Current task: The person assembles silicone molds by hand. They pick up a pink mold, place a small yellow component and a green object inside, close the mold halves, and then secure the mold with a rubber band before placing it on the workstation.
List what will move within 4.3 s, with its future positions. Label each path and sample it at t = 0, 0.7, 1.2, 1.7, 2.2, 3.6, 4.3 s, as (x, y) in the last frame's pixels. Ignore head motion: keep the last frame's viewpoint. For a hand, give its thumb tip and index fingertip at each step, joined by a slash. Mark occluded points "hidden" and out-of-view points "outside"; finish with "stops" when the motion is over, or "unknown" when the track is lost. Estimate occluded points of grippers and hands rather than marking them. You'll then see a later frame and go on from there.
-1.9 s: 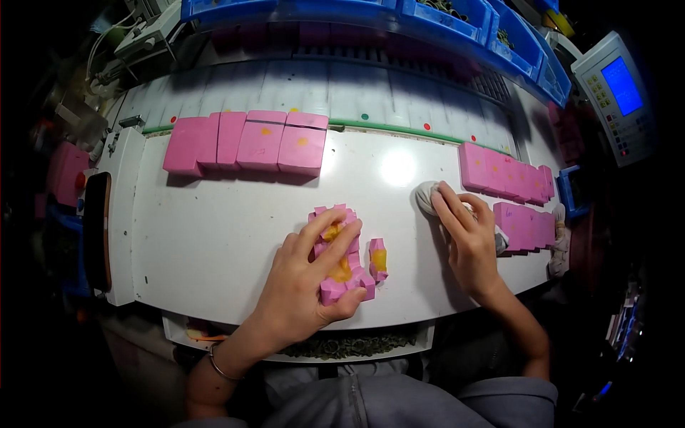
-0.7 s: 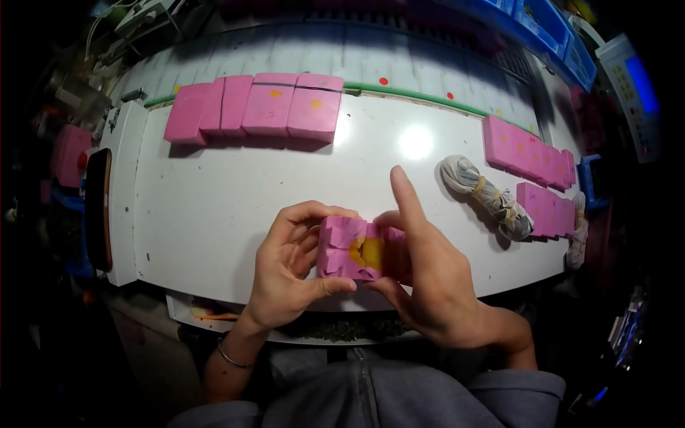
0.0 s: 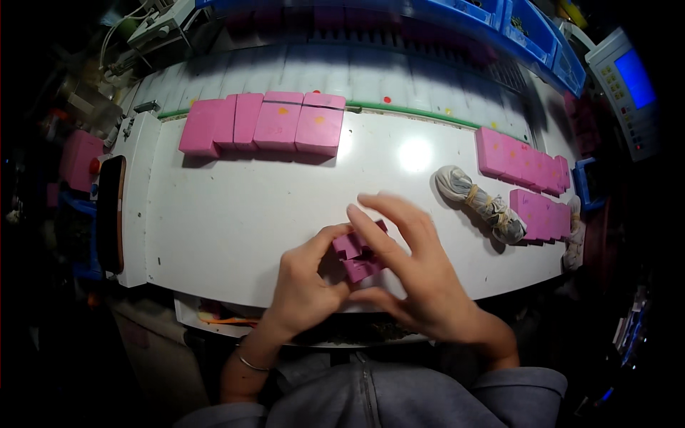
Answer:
pink silicone mold: (359, 255) (309, 229) (159, 62) (167, 52) hidden hidden hidden
pink silicone mold: (320, 124) (320, 124) (320, 124) (359, 141) (373, 180) (375, 251) (359, 246)
black rubber band: (322, 107) (322, 107) (322, 107) (365, 130) (380, 169) (398, 152) (398, 152)
left hand: (359, 267)/(347, 221) (321, 222)/(356, 230) (174, 74)/(162, 80) (358, 166)/(335, 103) (389, 206)/(349, 149) (368, 275)/(374, 216) (367, 281)/(354, 217)
right hand: (361, 289)/(352, 209) (366, 245)/(370, 173) (367, 222)/(369, 174) (386, 200)/(388, 167) (403, 197)/(409, 173) (358, 290)/(383, 261) (384, 275)/(385, 243)

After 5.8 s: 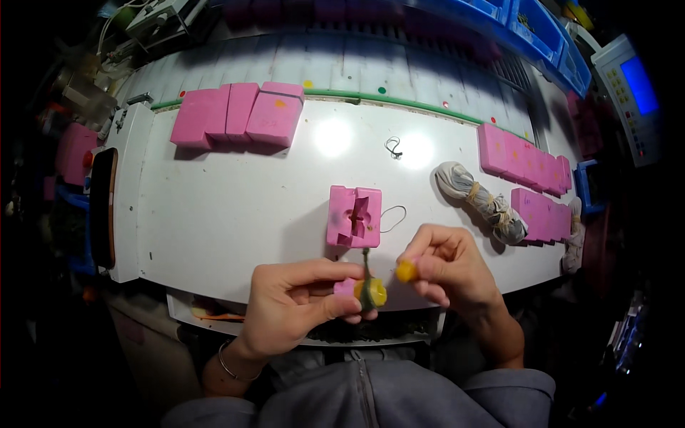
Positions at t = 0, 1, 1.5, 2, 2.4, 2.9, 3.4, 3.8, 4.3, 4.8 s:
yellow and pink mold core: (362, 292) (398, 303) (304, 274) (331, 296) (329, 299) (341, 299) (292, 279) (260, 264) (255, 237) (318, 308)
small yellow and pink plug: (408, 271) (410, 255) (410, 255) (410, 255) (410, 255) (410, 255) (410, 255) (410, 255) (410, 255) (406, 276)
green wax ring: (366, 291) (415, 300) (420, 298) (375, 288) (369, 283) (372, 288) (386, 281) (498, 19) hidden hidden
left hand: (354, 306)/(364, 270) (387, 318)/(391, 300) (281, 283)/(302, 252) (362, 300)/(367, 268) (367, 300)/(363, 261) (377, 304)/(382, 266) (378, 288)/(387, 255) (281, 252)/(268, 226) (265, 238)/(238, 199) (325, 310)/(312, 261)
right hand: (407, 265)/(400, 261) (391, 316)/(403, 284) (416, 310)/(420, 276) (374, 308)/(391, 273) (397, 312)/(395, 278) (393, 288)/(391, 313) (410, 289)/(405, 269) (512, 21)/(505, 19) (492, 85)/(478, 71) (403, 288)/(410, 265)

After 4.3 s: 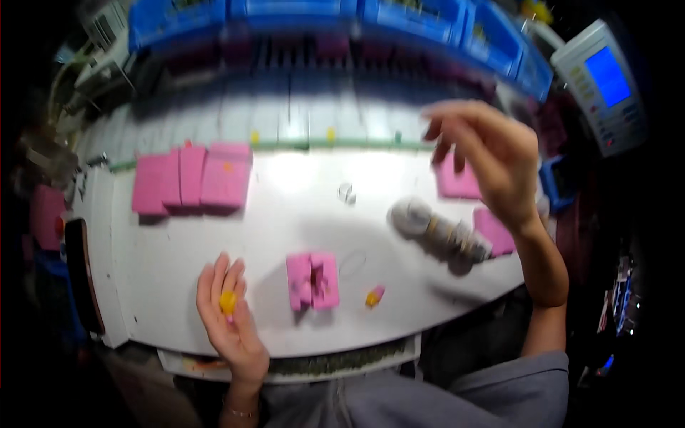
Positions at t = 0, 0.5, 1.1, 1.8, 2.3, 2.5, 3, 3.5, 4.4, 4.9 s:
pink silicone mold: (312, 280) (312, 280) (312, 280) (312, 280) (300, 271) (291, 267) (323, 279) (329, 278) (324, 273) (316, 288)
tied gray cloth pouch: (439, 232) (439, 232) (439, 232) (439, 232) (439, 232) (439, 232) (439, 232) (419, 239) (373, 244) (443, 242)
yellow and pink mold core: (228, 305) (296, 359) (338, 369) (411, 236) (402, 231) (377, 267) (376, 275) (375, 283) (375, 283) hidden
small yellow and pink plug: (375, 296) (371, 321) hidden hidden hidden hidden hidden hidden hidden hidden
left hand: (237, 300)/(205, 266) (303, 357)/(283, 316) (343, 373)/(336, 311) (354, 351)/(365, 323) (294, 280)/(271, 243) (283, 266)/(276, 235) (318, 294)/(287, 253) (343, 312)/(296, 231) (343, 307)/(288, 216) (322, 304)/(281, 234)
right hand: (441, 129)/(426, 116) (372, 328)/(374, 308) (365, 359)/(354, 356) (404, 243)/(420, 210) (382, 236)/(400, 196) (363, 267)/(380, 235) (321, 243)/(319, 235) (424, 268)/(407, 228) (388, 267)/(364, 237) (317, 282)/(324, 257)

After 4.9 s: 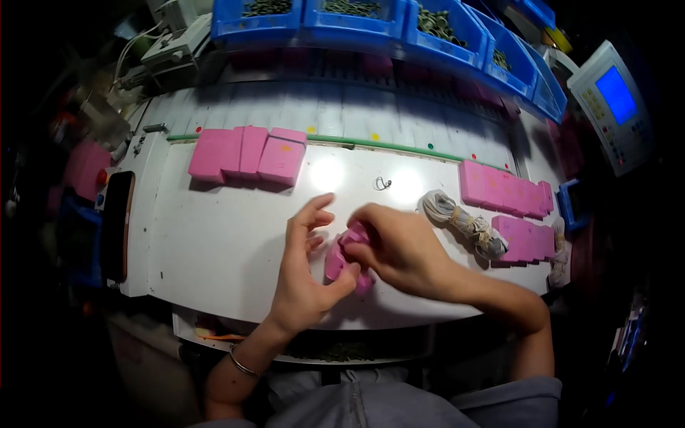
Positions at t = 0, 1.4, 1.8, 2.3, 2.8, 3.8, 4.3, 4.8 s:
pink silicone mold: (350, 259) (303, 268) (327, 295) (342, 286) (342, 277) (333, 283) stops
yellow and pink mold core: hidden (402, 259) (394, 257) (355, 278) (355, 277) hidden hidden hidden
left hand: (354, 271)/(328, 201) (317, 272)/(290, 258) (345, 336)/(324, 253) (341, 313)/(338, 253) (364, 303)/(343, 242) (346, 302)/(333, 257) (307, 329)/(311, 317) (397, 334)/(404, 325)
right hand: (353, 250)/(362, 228) (400, 283)/(413, 239) (389, 275)/(402, 229) (354, 313)/(383, 210) (354, 297)/(361, 238) (398, 184)/(401, 165) (415, 204)/(420, 202) (413, 242)/(417, 236)

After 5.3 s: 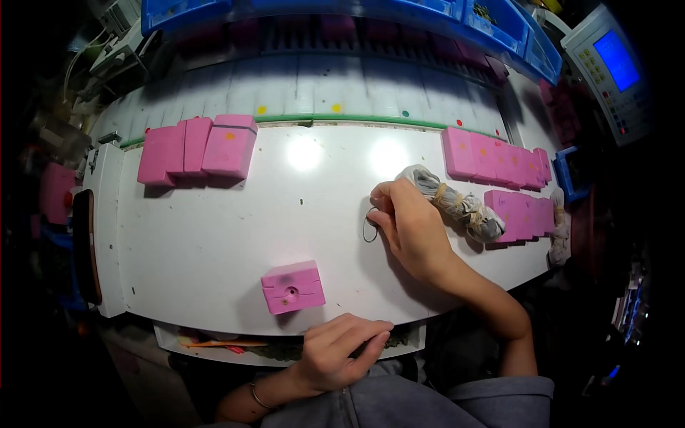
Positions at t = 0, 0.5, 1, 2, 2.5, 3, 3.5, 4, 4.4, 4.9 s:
pink silicone mold: (293, 288) (293, 288) (293, 288) (313, 301) (277, 293) (117, 138) (125, 95) (117, 89) hidden hidden
pink silicone mold: (230, 146) (230, 146) (230, 146) (230, 146) (230, 146) (230, 146) (230, 146) (271, 179) (299, 227) (311, 256)
black rubber band: (370, 226) (366, 287) (380, 351) (311, 302) (279, 284) (124, 111) hidden hidden hidden hidden
black rubber band: (234, 127) (234, 127) (234, 127) (234, 127) (234, 127) (234, 127) (234, 127) (279, 179) (301, 211) (331, 213)
left hand: (380, 330)/(387, 323) (386, 306)/(364, 265) (397, 325)/(393, 314) (318, 322)/(310, 255) (267, 280)/(302, 273) (114, 149)/(141, 145) (137, 103)/(121, 101) (294, 208)/(273, 149) (322, 251)/(280, 182) (318, 284)/(293, 197)
right hand: (376, 213)/(382, 205) (391, 277)/(393, 268) (422, 336)/(390, 291) (331, 312)/(320, 267) (329, 294)/(315, 248) (340, 221)/(324, 204) (332, 238)/(324, 224) (328, 221)/(324, 196) (334, 239)/(330, 207) (347, 226)/(346, 225)

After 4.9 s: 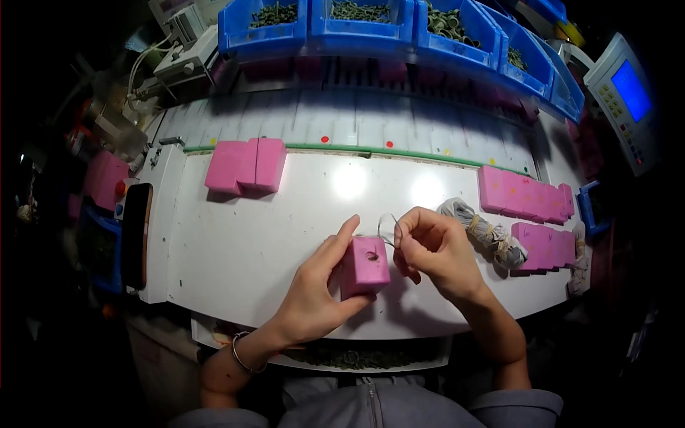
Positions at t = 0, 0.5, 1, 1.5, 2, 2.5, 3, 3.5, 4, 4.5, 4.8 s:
pink silicone mold: (366, 265) (369, 279) (370, 276) (341, 278) (358, 246) stops
yellow and pink mold core: hidden hidden (366, 275) (367, 274) (367, 272) (380, 309) (391, 319) (406, 325) (361, 336) (335, 327) (342, 334)
small yellow and pink plug: hidden hidden hidden hidden hidden (404, 304) (423, 281) stops
green wax ring: hidden hidden (364, 278) (366, 271) (368, 263) (388, 308) (402, 314) (420, 325) (396, 332) (362, 317) (376, 313)
left hand: (365, 293)/(353, 216) (368, 301)/(371, 247) (370, 303)/(361, 247) (349, 304)/(334, 248) (360, 285)/(355, 229) (375, 321)/(381, 296) (378, 325)/(385, 303) (392, 338)/(399, 318) (376, 330)/(393, 317) (363, 317)/(366, 298) (372, 327)/(371, 300)
right hand: (398, 243)/(398, 243) (362, 308)/(392, 280) (383, 289)/(385, 257) (374, 298)/(357, 246) (364, 310)/(369, 252) (401, 305)/(395, 299) (393, 320)/(395, 297) (400, 332)/(411, 310) (372, 360)/(391, 305) (393, 354)/(382, 327) (403, 332)/(400, 306)

